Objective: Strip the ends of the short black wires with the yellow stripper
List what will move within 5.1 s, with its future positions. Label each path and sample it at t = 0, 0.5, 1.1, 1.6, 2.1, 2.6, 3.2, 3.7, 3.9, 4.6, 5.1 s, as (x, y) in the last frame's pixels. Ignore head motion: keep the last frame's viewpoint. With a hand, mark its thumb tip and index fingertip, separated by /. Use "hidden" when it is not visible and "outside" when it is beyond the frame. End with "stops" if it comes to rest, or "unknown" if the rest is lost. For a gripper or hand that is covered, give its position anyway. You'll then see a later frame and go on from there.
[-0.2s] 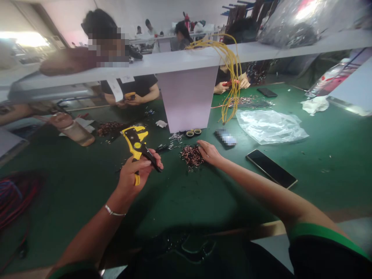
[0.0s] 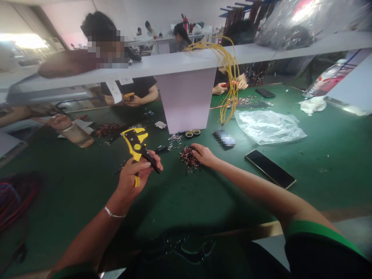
yellow and black wire stripper: (138, 146) (138, 147) (139, 147) (140, 148) (140, 148) (138, 147) (153, 152) (159, 156) (160, 156) (163, 161) (165, 163)
short black wire: hidden hidden (208, 169) (195, 169) (200, 163) (198, 172) (195, 182) (204, 171) (205, 171) (206, 168) (207, 163)
left hand: (151, 162)/(155, 153) (150, 162)/(155, 154) (152, 162)/(156, 154) (152, 164)/(156, 155) (152, 164)/(156, 155) (151, 164)/(155, 154) (161, 169)/(166, 161) (166, 174)/(172, 166) (167, 177)/(174, 167) (171, 184)/(177, 171) (172, 188)/(179, 173)
right hand: (194, 151)/(190, 146) (222, 155)/(218, 157) (200, 169)/(195, 171) (190, 169)/(184, 171) (194, 167)/(188, 167) (189, 172)/(182, 172) (188, 183)/(182, 184) (186, 174)/(184, 173) (186, 173)/(186, 173) (189, 172)/(193, 176) (194, 167)/(196, 170)

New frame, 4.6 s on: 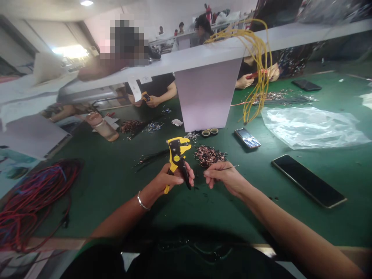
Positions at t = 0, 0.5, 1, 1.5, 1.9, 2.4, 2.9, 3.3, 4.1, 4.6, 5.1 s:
yellow and black wire stripper: (177, 158) (178, 160) (184, 168) (187, 171) (187, 171) (187, 171) (186, 170) stops
short black wire: (222, 170) (224, 165) (240, 158) (236, 160) (233, 160) stops
left hand: (184, 183)/(190, 170) (185, 186)/(192, 172) (188, 195)/(197, 181) (190, 197)/(200, 185) (191, 197)/(200, 185) (192, 195)/(198, 185) (193, 193)/(196, 185) (195, 189)/(194, 184) (191, 191)/(197, 179) (186, 192)/(197, 179) (187, 193)/(198, 182)
right hand: (203, 172)/(207, 177) (209, 168)/(211, 171) (224, 156)/(225, 159) (220, 156)/(222, 161) stops

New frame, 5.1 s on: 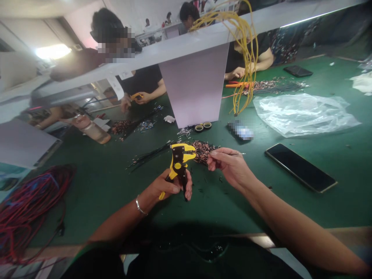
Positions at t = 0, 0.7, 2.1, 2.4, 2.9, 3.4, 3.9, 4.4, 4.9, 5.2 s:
yellow and black wire stripper: (178, 166) (178, 167) (177, 167) (176, 167) (177, 164) (168, 158) (178, 154) (181, 159) (189, 167) (189, 168)
short black wire: (224, 154) (223, 155) (223, 155) (222, 154) (222, 154) (226, 153) (238, 165) (224, 179) (219, 189) (218, 191)
left hand: (179, 192)/(190, 179) (182, 192)/(191, 181) (186, 191)/(187, 183) (188, 189)/(186, 184) (188, 184)/(183, 182) (181, 177)/(181, 169) (184, 180)/(191, 166) (187, 186)/(194, 169) (196, 193)/(199, 180) (199, 192)/(198, 186)
right hand: (210, 153)/(212, 157) (210, 154)/(211, 158) (209, 154)/(211, 158) (209, 154)/(211, 158) (208, 153)/(210, 158) (210, 153)/(212, 157) (215, 156)/(214, 163) (207, 166)/(203, 168) (204, 174)/(202, 179) (204, 175)/(203, 182)

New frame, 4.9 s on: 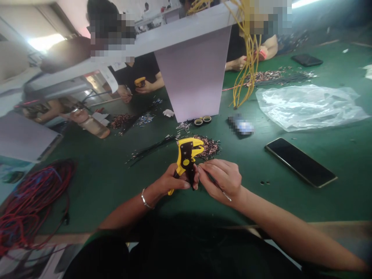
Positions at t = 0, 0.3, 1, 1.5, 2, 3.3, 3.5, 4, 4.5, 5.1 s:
yellow and black wire stripper: (186, 162) (185, 163) (182, 162) (184, 158) (186, 162) (185, 164) (184, 164) (184, 164) (183, 161) (176, 150)
short black wire: (215, 184) (214, 185) (211, 182) (229, 151) (226, 154) (224, 150) (223, 149) (222, 149) (224, 150) (220, 159)
left hand: (191, 188)/(196, 175) (195, 186)/(195, 180) (196, 176)/(189, 176) (185, 183)/(195, 173) (187, 188)/(197, 179) (193, 186)/(193, 181) (194, 186)/(193, 181) (193, 186)/(193, 180) (192, 182)/(190, 178) (187, 169)/(187, 161)
right hand: (201, 169)/(198, 174) (201, 170)/(199, 177) (200, 169)/(198, 176) (210, 148)/(212, 155) (208, 152)/(210, 157) (210, 149)/(213, 155) (211, 149)/(212, 155) (210, 149)/(212, 155) (210, 149)/(211, 153) (202, 159)/(205, 164)

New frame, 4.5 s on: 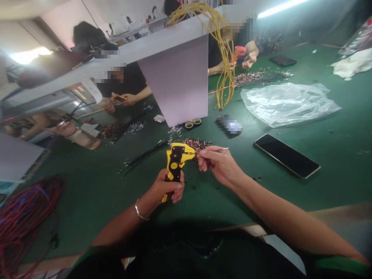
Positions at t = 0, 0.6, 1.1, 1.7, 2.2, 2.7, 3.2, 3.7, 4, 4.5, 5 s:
yellow and black wire stripper: (174, 166) (165, 156) (165, 155) (166, 155) (174, 163) (178, 168) (179, 171) (179, 168) (171, 160) (169, 160) (168, 161)
short black wire: (212, 151) (209, 160) (201, 165) (213, 158) (209, 167) (202, 179) (199, 180) (199, 176) (202, 163) (193, 174) (199, 161)
left hand: (183, 187)/(181, 182) (177, 174)/(178, 165) (179, 172)/(177, 166) (174, 176)/(177, 164) (180, 189)/(187, 172) (186, 192)/(189, 181) (189, 187)/(187, 188) (189, 184)/(184, 183) (182, 181)/(185, 173) (182, 179)/(182, 171) (178, 182)/(181, 171)
right hand: (198, 152)/(199, 156) (192, 163)/(195, 167) (187, 170)/(191, 175) (198, 156)/(199, 162) (196, 164)/(195, 171) (193, 172)/(189, 179) (191, 174)/(189, 181) (191, 171)/(188, 178) (190, 164)/(194, 171) (179, 179)/(184, 182) (190, 165)/(195, 169)

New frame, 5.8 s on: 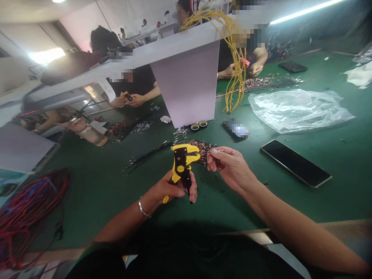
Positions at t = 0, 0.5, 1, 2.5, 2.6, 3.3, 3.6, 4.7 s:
left hand: (185, 196)/(194, 182) (186, 194)/(193, 183) (187, 193)/(192, 185) (190, 193)/(189, 188) (191, 192)/(189, 188) (190, 192)/(189, 187) (189, 192)/(188, 186) (181, 194)/(190, 183)

